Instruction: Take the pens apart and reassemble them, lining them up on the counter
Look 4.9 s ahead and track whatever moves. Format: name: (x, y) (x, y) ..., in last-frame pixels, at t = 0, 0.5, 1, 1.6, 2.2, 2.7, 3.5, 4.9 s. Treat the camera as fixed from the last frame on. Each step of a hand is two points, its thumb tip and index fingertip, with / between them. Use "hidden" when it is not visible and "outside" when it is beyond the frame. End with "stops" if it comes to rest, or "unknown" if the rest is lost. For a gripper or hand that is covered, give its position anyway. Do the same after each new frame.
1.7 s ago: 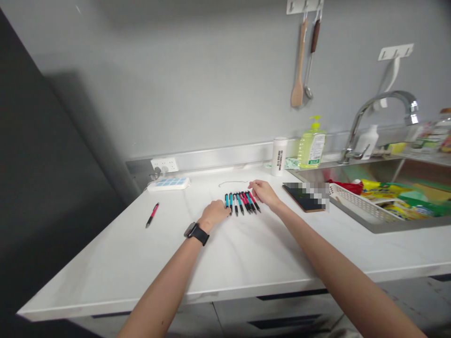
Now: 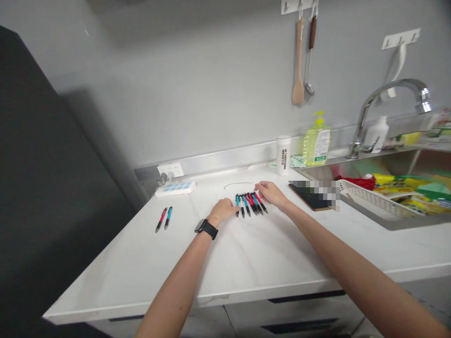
teal and black pen: (237, 204) (233, 203) (185, 200) (176, 213) (171, 214) stops
white and black pen: (242, 205) (242, 205) (242, 205) (242, 205) (242, 205) (242, 205) (200, 197) (179, 214)
left hand: (238, 207)/(233, 212) (236, 208)/(232, 211) (182, 205)/(179, 208) (173, 220)/(168, 217) (171, 220)/(166, 219) (215, 208)/(213, 212) (201, 202)/(197, 206) unknown
right hand: (257, 186)/(255, 192) (257, 185)/(256, 191) (258, 186)/(256, 191) (258, 186)/(256, 192) (258, 186)/(256, 192) (258, 185)/(257, 190) (258, 184)/(257, 191) (245, 207)/(248, 210)

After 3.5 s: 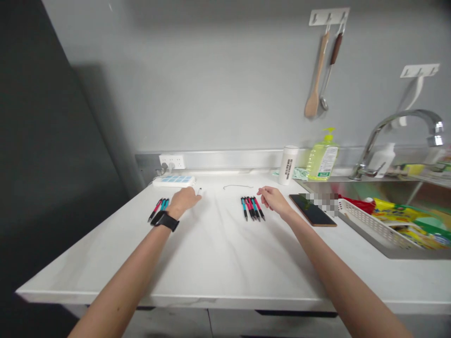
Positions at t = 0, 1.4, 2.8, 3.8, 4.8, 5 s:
white and black pen: (198, 193) (174, 208) stops
teal and black pen: (244, 208) (235, 207) (178, 208) stops
red and black pen: (249, 207) (249, 207) (249, 207) (243, 204) (185, 206) (185, 206)
right hand: (260, 190)/(257, 197) (243, 212)/(246, 214) (206, 201)/(209, 199) (248, 210)/(248, 206) (186, 213)/(188, 207) (186, 212)/(187, 207)

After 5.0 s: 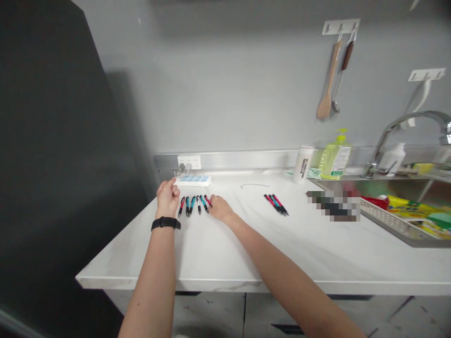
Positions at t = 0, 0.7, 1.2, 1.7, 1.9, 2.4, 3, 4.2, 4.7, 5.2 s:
red and black pen: (272, 203) (274, 202) (243, 200) (215, 202) stops
left hand: (178, 179)/(164, 190) (186, 198)/(187, 199) (187, 199)/(187, 200) (184, 205)/(180, 206) (184, 206)/(180, 206) (185, 203)/(180, 204) (185, 204)/(180, 205) (187, 204)/(182, 204) (194, 199)/(192, 200) (207, 203)/(209, 204)
right hand: (212, 207)/(211, 203) (275, 200)/(275, 198) (248, 204)/(252, 203) (217, 204)/(219, 203) (217, 205)/(217, 203) (216, 206)/(215, 203) (213, 206)/(213, 207) (215, 207)/(213, 204) (214, 205)/(212, 204) (277, 198)/(275, 193)

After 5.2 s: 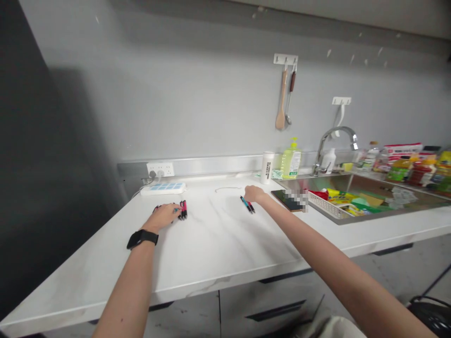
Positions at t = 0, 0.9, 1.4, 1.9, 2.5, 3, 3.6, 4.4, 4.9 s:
teal and black pen: (246, 204) (193, 208) (188, 209) stops
red and black pen: (251, 205) (251, 205) (251, 205) (230, 207) (203, 211) (190, 206) (194, 207) (188, 208) (188, 209)
left hand: (181, 211)/(183, 212) (174, 211)/(177, 210) (174, 212)/(177, 214) (175, 211)/(177, 212) (161, 209)/(156, 211) (158, 214)/(153, 215) (165, 201)/(160, 203) (146, 202)/(138, 209) (146, 202)/(139, 208)
right hand: (246, 199)/(245, 195) (193, 210)/(195, 208) (190, 209)/(190, 208) (234, 196)/(235, 191) (208, 211)/(204, 205) (198, 206)/(198, 207) (196, 212)/(195, 209) (194, 214)/(190, 213) (195, 213)/(190, 213)

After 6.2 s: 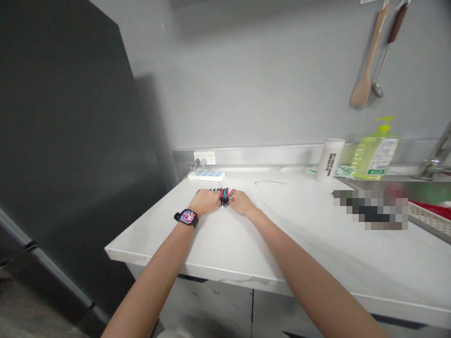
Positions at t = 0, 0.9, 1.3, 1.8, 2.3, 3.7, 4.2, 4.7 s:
red and black pen: (228, 195) (229, 194) (228, 194) (228, 194) (229, 195) hidden (254, 194) (265, 201)
left hand: (219, 199)/(217, 198) (199, 197)/(194, 200) (197, 196)/(192, 198) (196, 197)/(193, 199) (198, 196)/(193, 199) (209, 194)/(207, 196) (215, 195)/(212, 196) (215, 197)/(213, 198)

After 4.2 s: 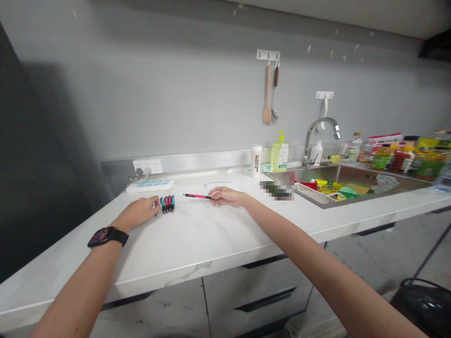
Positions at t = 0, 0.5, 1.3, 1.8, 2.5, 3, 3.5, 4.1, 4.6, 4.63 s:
red and black pen: (199, 196) (210, 201) (226, 197) (214, 183) (213, 183) (214, 187) (218, 195) (208, 189) (205, 196) (204, 196)
left hand: (159, 205)/(156, 208) (160, 208)/(158, 209) (167, 209)/(165, 208) (194, 192)/(191, 200) (202, 201)/(193, 206) (206, 202)/(193, 205) (206, 202)/(193, 206) (205, 201)/(192, 207) (208, 205)/(195, 207) (208, 204)/(196, 207)
right hand: (212, 199)/(209, 196) (216, 190)/(214, 188) (216, 196)/(213, 189) (214, 191)/(214, 190) (219, 195)/(217, 191) (222, 202)/(219, 193) (226, 199)/(220, 190) (221, 191)/(220, 189) (218, 191)/(217, 192) (218, 191)/(217, 191)

